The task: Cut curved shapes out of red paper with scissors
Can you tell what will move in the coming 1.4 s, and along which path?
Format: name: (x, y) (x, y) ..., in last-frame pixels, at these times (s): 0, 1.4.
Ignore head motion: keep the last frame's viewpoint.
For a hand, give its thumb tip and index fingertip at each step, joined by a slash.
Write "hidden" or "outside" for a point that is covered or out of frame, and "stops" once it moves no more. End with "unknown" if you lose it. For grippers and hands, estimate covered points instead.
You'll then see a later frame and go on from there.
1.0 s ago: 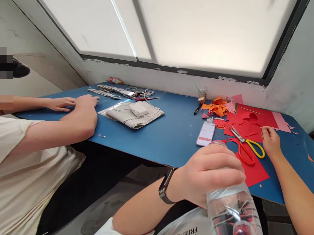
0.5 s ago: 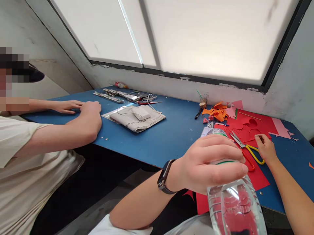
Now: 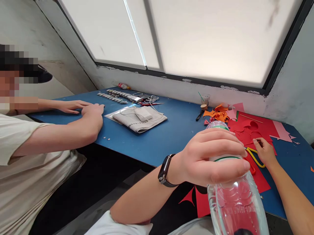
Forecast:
clear plastic water bottle: (233, 189) (234, 182)
left hand: (244, 177)/(239, 174) (250, 177)/(240, 167)

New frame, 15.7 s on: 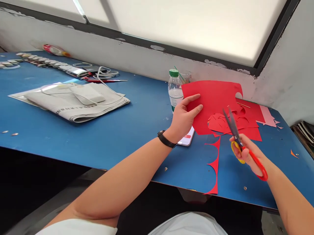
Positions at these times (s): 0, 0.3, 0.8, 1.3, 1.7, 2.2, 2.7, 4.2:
red paper sheet with curved cutouts: (213, 101) (216, 107) (219, 119) (221, 125) stops
scissors with red and yellow handles: (239, 144) (234, 146) (233, 149) (232, 153) (232, 155) (231, 157) stops
left hand: (204, 105)/(201, 95) (206, 107)/(202, 94) (212, 123)/(216, 107) (210, 132)/(217, 112) (207, 135)/(214, 117) (206, 138)/(215, 125) (205, 136)/(214, 125) (204, 139)/(214, 127)
right hand: (242, 148)/(230, 143) (234, 151)/(225, 149) (242, 151)/(224, 156) (240, 155)/(222, 159) (241, 159)/(222, 163) (244, 163)/(222, 166) (245, 166)/(224, 166) (243, 169)/(221, 167)

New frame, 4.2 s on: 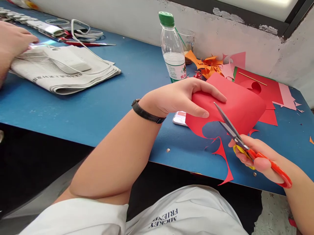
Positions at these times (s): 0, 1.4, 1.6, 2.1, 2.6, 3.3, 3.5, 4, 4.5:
left hand: (211, 120)/(224, 105) (206, 123)/(226, 110) (205, 123)/(226, 111) (206, 123)/(226, 110) (208, 122)/(227, 107) (208, 121)/(227, 106) (208, 121)/(227, 106) (207, 121)/(227, 107) (210, 121)/(229, 105)
right hand: (261, 161)/(229, 151) (261, 167)/(231, 157) (259, 169)/(231, 158) (260, 172)/(231, 157) (260, 169)/(229, 155) (257, 171)/(229, 155) (258, 171)/(230, 156) (254, 171)/(230, 156) (256, 169)/(229, 155)

